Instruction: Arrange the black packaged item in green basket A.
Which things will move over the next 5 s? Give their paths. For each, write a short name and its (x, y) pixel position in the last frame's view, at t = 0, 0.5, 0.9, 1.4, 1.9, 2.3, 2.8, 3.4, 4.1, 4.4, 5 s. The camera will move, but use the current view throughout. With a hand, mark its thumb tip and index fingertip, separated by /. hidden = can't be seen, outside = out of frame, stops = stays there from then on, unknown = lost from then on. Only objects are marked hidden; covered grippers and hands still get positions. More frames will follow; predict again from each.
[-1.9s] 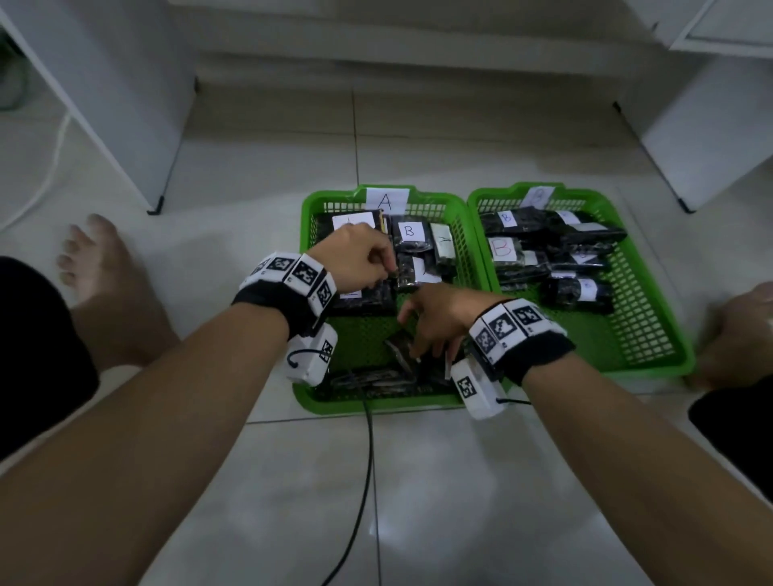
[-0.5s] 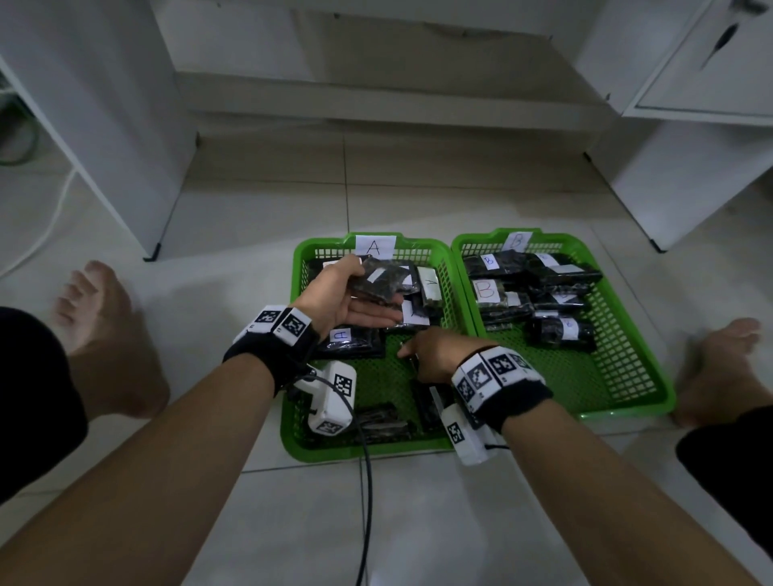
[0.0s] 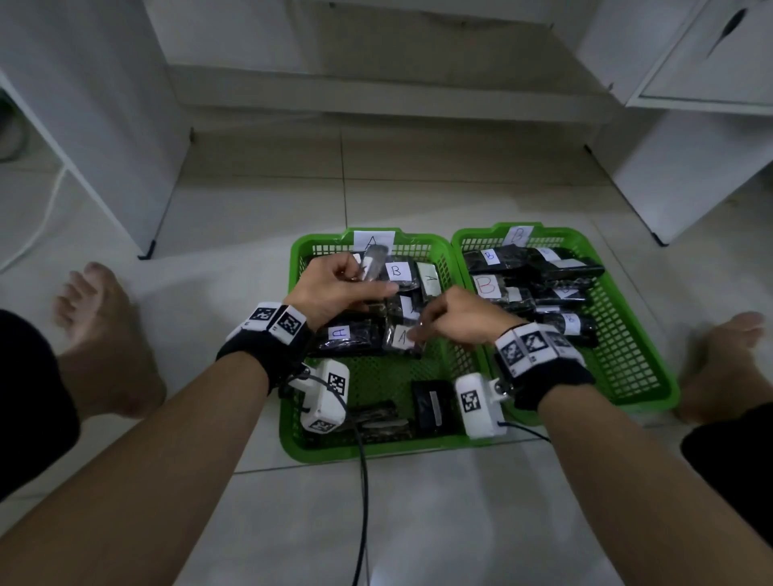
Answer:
small black packet labelled A: (374, 262) (376, 293) (425, 345) (419, 353) (405, 347) stops
small black packet labelled A: (403, 338) (429, 321) (454, 302) (462, 300) (444, 301) (407, 323) (399, 309) (405, 313) (405, 313) hidden hidden
flat black packet with white label: (434, 406) (434, 406) (434, 406) (434, 406) (434, 406) (434, 406) (434, 406) (433, 406) (438, 316) (412, 327) (421, 317)
long black packet labelled A: (368, 417) (368, 417) (368, 417) (368, 417) (368, 417) (368, 417) (368, 417) (361, 415) (356, 312) (360, 280) (357, 321)
left hand: (393, 291)/(360, 284) (381, 330)/(375, 273) (428, 379)/(421, 325) (403, 358)/(409, 345) (408, 277)/(402, 288) (394, 313)/(385, 320) (375, 325)/(365, 320) (359, 411)/(363, 398) (353, 301)/(375, 289) (350, 283)/(354, 249) (349, 351)/(347, 313)
right hand: (410, 335)/(420, 334) (444, 312)/(431, 308) (473, 297)/(465, 295) (479, 304)/(467, 299) (464, 296)/(455, 289) (407, 353)/(410, 316) (415, 369)/(421, 338) (429, 397)/(439, 386) (409, 296)/(408, 315) (362, 294)/(373, 310) (396, 283)/(409, 315)

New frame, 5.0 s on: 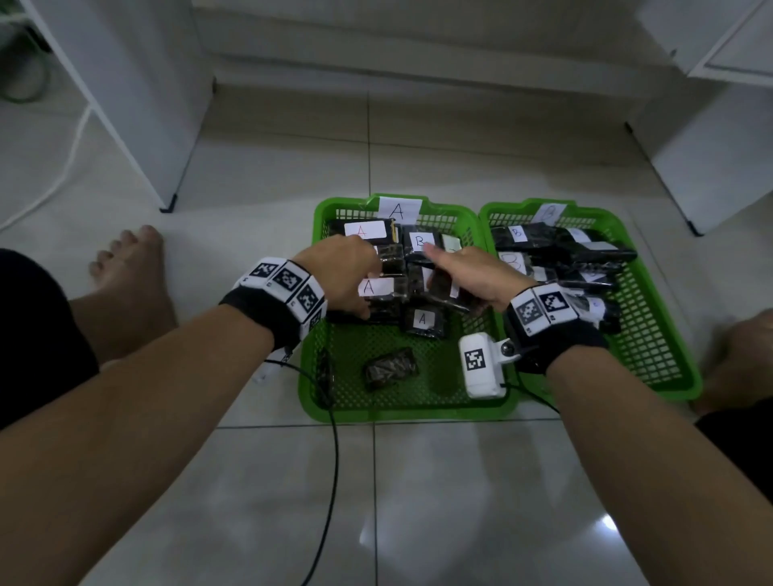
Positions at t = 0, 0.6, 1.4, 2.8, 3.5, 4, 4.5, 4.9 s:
flat black packet with white label: (444, 290) (438, 265) (433, 284) hidden hidden hidden hidden hidden
shiny black packet with pale A label: (390, 367) (390, 367) (390, 367) (410, 271) (438, 249) (415, 294) (421, 296) (422, 297)
shiny black packet labelled A: (324, 377) (324, 377) (324, 377) (324, 377) (324, 377) (324, 377) (342, 385) (410, 265)
left hand: (370, 318)/(369, 280) (359, 316)/(360, 264) (385, 320)/(371, 289) (396, 265)/(393, 288) (428, 224)/(411, 255) (353, 361)/(329, 329) (348, 381)/(341, 350) (395, 264)/(388, 252)
right hand: (422, 252)/(432, 287) (456, 272)/(455, 259) (441, 323)/(450, 335) (430, 311)/(421, 273) (433, 280)/(436, 242) (417, 320)/(419, 289) (425, 322)/(423, 272) (434, 283)/(423, 248)

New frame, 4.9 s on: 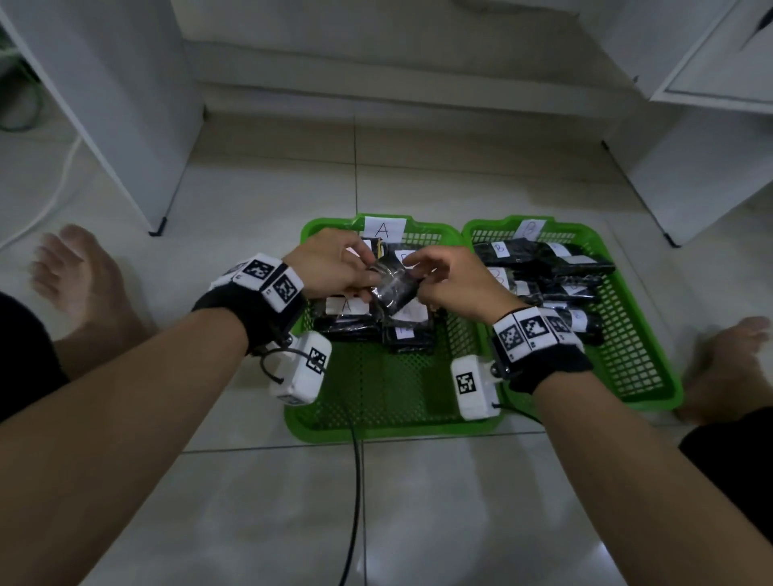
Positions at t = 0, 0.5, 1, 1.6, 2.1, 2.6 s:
shiny black packet labelled A: (394, 283) (404, 253) (418, 241) (424, 277) (411, 287) (400, 301)
left hand: (378, 283)/(372, 270) (384, 268)/(383, 255) (394, 254)/(394, 236) (389, 283)/(394, 265) (372, 289)/(374, 274) (364, 283)/(359, 263)
right hand: (417, 299)/(407, 266) (420, 269)/(418, 255) (414, 259)/(430, 254) (413, 295)/(421, 271) (416, 297)/(415, 269) (400, 363)/(398, 288)

